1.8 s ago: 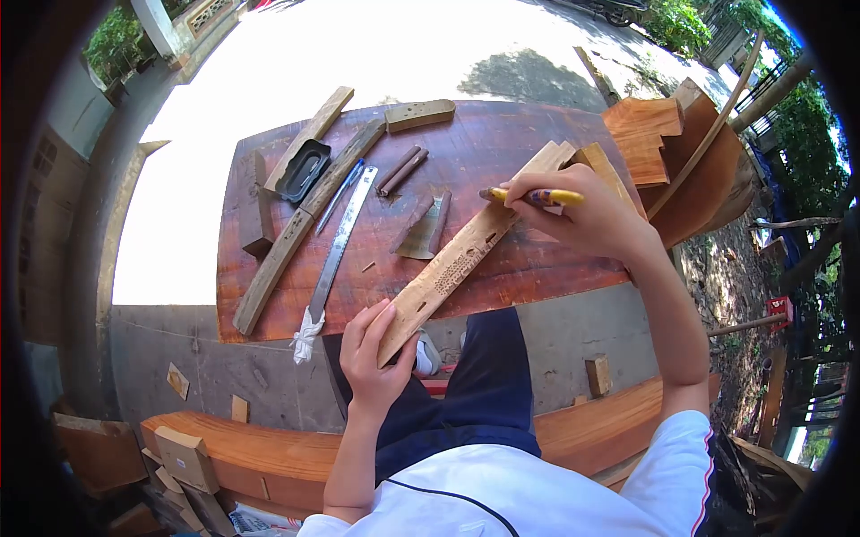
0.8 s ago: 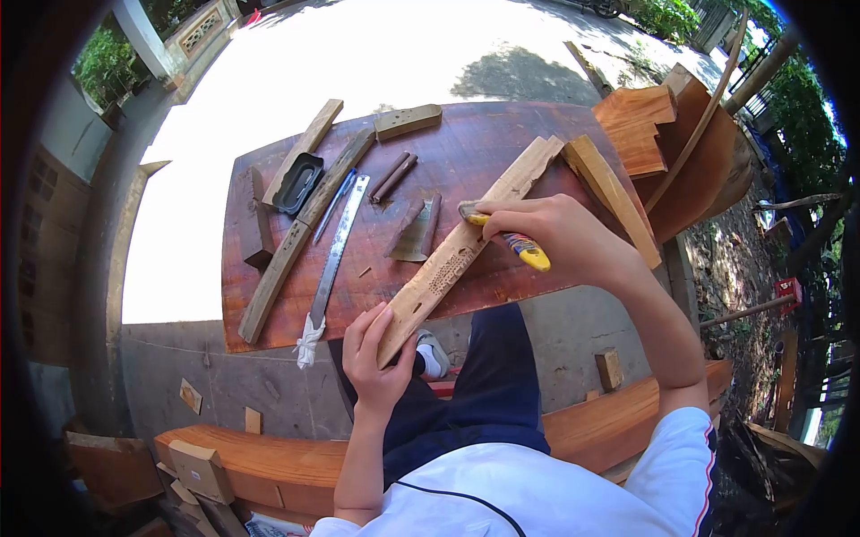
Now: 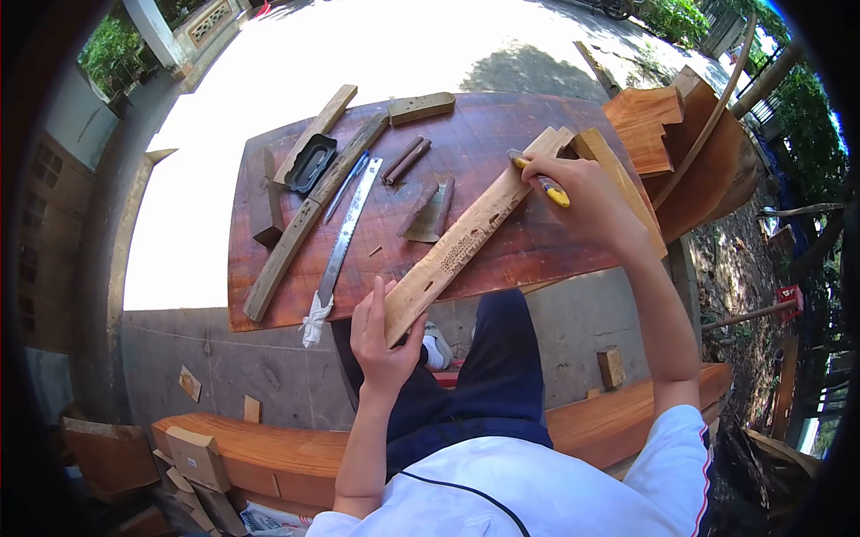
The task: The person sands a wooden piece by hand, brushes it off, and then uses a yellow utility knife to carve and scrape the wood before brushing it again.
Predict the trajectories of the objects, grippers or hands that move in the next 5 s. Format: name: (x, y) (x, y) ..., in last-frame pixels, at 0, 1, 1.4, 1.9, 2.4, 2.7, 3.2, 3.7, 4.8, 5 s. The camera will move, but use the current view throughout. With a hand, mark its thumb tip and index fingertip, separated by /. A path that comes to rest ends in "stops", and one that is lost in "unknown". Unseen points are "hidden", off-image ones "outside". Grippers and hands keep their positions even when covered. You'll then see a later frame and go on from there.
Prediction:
paintbrush with yellow handle: (536, 175) (469, 298) (439, 344) (501, 257) (488, 278) (473, 274) (492, 238) (530, 176) (506, 175) (520, 165)
left hand: (417, 312)/(380, 274) (423, 313)/(357, 277) (424, 313)/(361, 276) (421, 312)/(364, 276) (423, 314)/(367, 278) (422, 313)/(371, 277) (424, 314)/(380, 278) (420, 315)/(383, 280) (417, 319)/(399, 291) (412, 321)/(400, 295)
right hand: (533, 207)/(526, 192) (466, 346)/(463, 331) (453, 369)/(449, 355) (499, 291)/(488, 270) (496, 284)/(488, 266) (489, 293)/(480, 268) (497, 253)/(493, 236) (532, 192)/(525, 175) (519, 173)/(514, 162) (520, 182)/(513, 165)

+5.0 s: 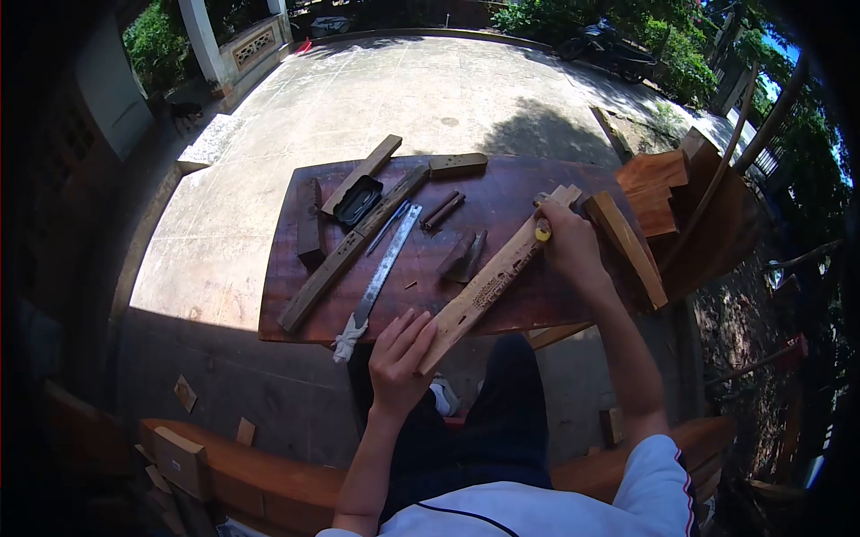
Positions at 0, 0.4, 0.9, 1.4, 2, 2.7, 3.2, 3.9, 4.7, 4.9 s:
paintbrush with yellow handle: (542, 220) (503, 274) (518, 275) (491, 337) (488, 334) (511, 294) (548, 231) (544, 214) (530, 238) (514, 272)
right hand: (540, 234)/(535, 220) (514, 275)/(505, 257) (508, 307)/(500, 282) (494, 348)/(488, 322) (493, 356)/(487, 330) (514, 313)/(510, 289) (541, 256)/(536, 245) (554, 208)/(544, 203) (529, 252)/(522, 242) (515, 300)/(505, 275)

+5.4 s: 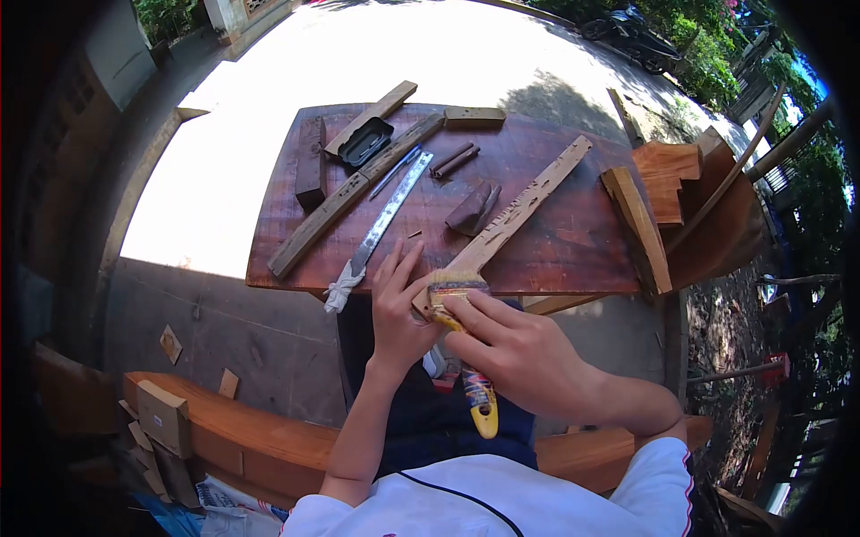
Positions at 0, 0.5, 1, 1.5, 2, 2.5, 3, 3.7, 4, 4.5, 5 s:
paintbrush with yellow handle: (464, 338) (510, 274) (526, 264) (585, 184) (605, 121) (587, 139) (557, 167) (590, 124) (598, 121) (590, 127) (554, 185)
left hand: (454, 301)/(439, 274) (452, 298)/(441, 271) (455, 300)/(441, 272) (456, 299)/(442, 272) (455, 299)/(441, 272) (454, 298)/(440, 271) (452, 297)/(439, 269) (454, 297)/(437, 268) (453, 299)/(439, 270) (434, 297)/(435, 298) (416, 291)/(437, 304)
right hand: (485, 339)/(477, 322) (508, 309)/(499, 288) (527, 280)/(522, 261) (570, 189)/(566, 185) (592, 125)/(588, 125) (569, 149)/(566, 147) (557, 185)/(561, 187) (583, 127)/(579, 122) (594, 114)/(591, 115) (578, 133)/(572, 123) (541, 196)/(537, 195)

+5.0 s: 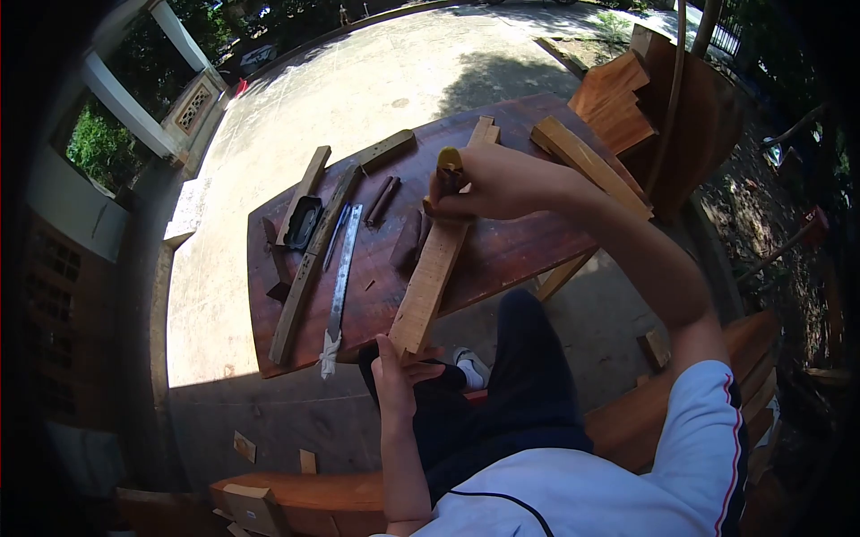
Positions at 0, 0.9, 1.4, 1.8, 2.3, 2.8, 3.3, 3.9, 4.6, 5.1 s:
paintbrush with yellow handle: (447, 188) (407, 358) (446, 203) (459, 194) (488, 117) (466, 135) (480, 99) (473, 110) (445, 205) (426, 277)
left hand: (380, 337)/(417, 335) (428, 345)/(399, 341) (428, 344)/(398, 340) (422, 352)/(394, 348) (419, 353)/(392, 348) (417, 352)/(388, 343) (416, 352)/(386, 342) (415, 352)/(385, 341) (417, 351)/(383, 336) (413, 347)/(386, 328)
right hand: (438, 207)/(438, 205) (431, 336)/(419, 325) (438, 248)/(434, 242) (452, 212)/(449, 210) (468, 136)/(467, 136) (460, 138)/(458, 136) (465, 116)/(467, 111) (462, 141)/(468, 141) (450, 225)/(440, 216) (444, 288)/(435, 273)

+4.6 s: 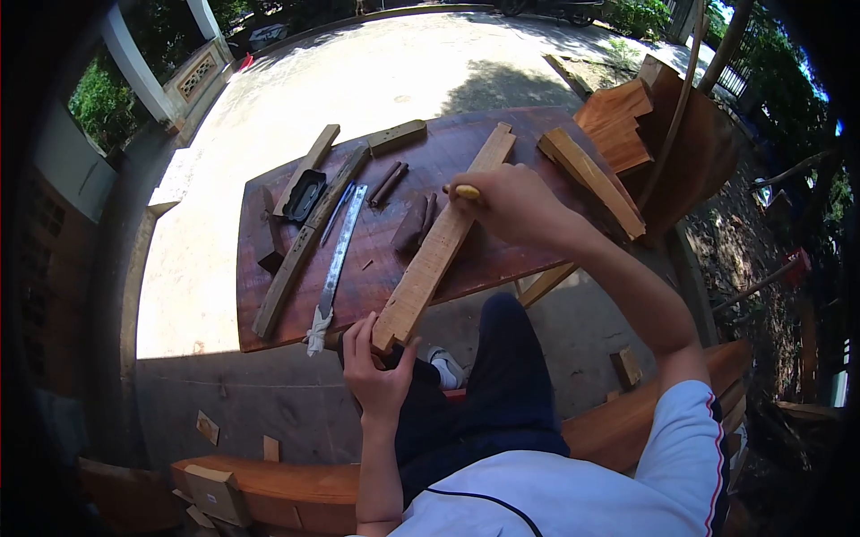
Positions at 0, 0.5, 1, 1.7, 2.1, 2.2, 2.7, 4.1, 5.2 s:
paintbrush with yellow handle: (460, 192) (439, 256) (418, 311) (468, 154) (480, 120) (508, 98) (446, 188) (431, 265) (478, 107)
left hand: (411, 335)/(380, 315) (407, 331)/(383, 308) (410, 329)/(386, 316) (410, 328)/(385, 316) (412, 328)/(386, 316) (412, 328)/(386, 315) (411, 330)/(387, 316) (385, 317)/(411, 339) (386, 318)/(411, 343)
right hand: (462, 212)/(453, 202) (454, 269)/(447, 254) (437, 306)/(426, 290) (464, 154)/(458, 151) (473, 121)/(472, 121) (484, 108)/(483, 109) (444, 211)/(443, 202) (444, 255)/(440, 246) (466, 109)/(466, 111)

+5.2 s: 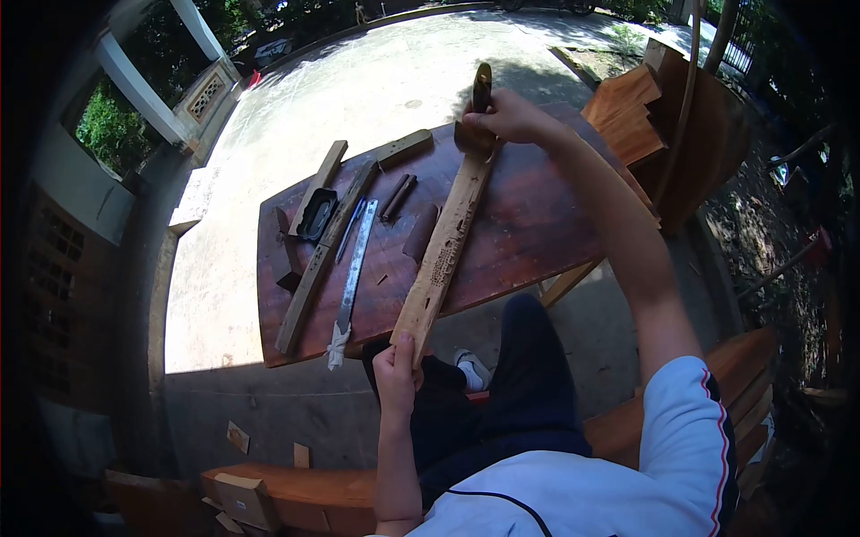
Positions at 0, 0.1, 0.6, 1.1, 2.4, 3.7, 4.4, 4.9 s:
paintbrush with yellow handle: (478, 113) (499, 94) (445, 225) (456, 301) (486, 125) (449, 310) (555, 217) (553, 213)
left hand: (401, 331)/(428, 353) (401, 331)/(428, 352) (400, 330)/(429, 351) (385, 341)/(425, 351) (406, 337)/(436, 358) (414, 335)/(436, 359) stops
right hand: (466, 116)/(467, 118) (475, 108)/(477, 110) (453, 221)/(445, 215) (457, 321)/(446, 309) (471, 144)/(473, 140) (449, 309)/(434, 299) (556, 213)/(554, 206) (550, 210)/(549, 199)

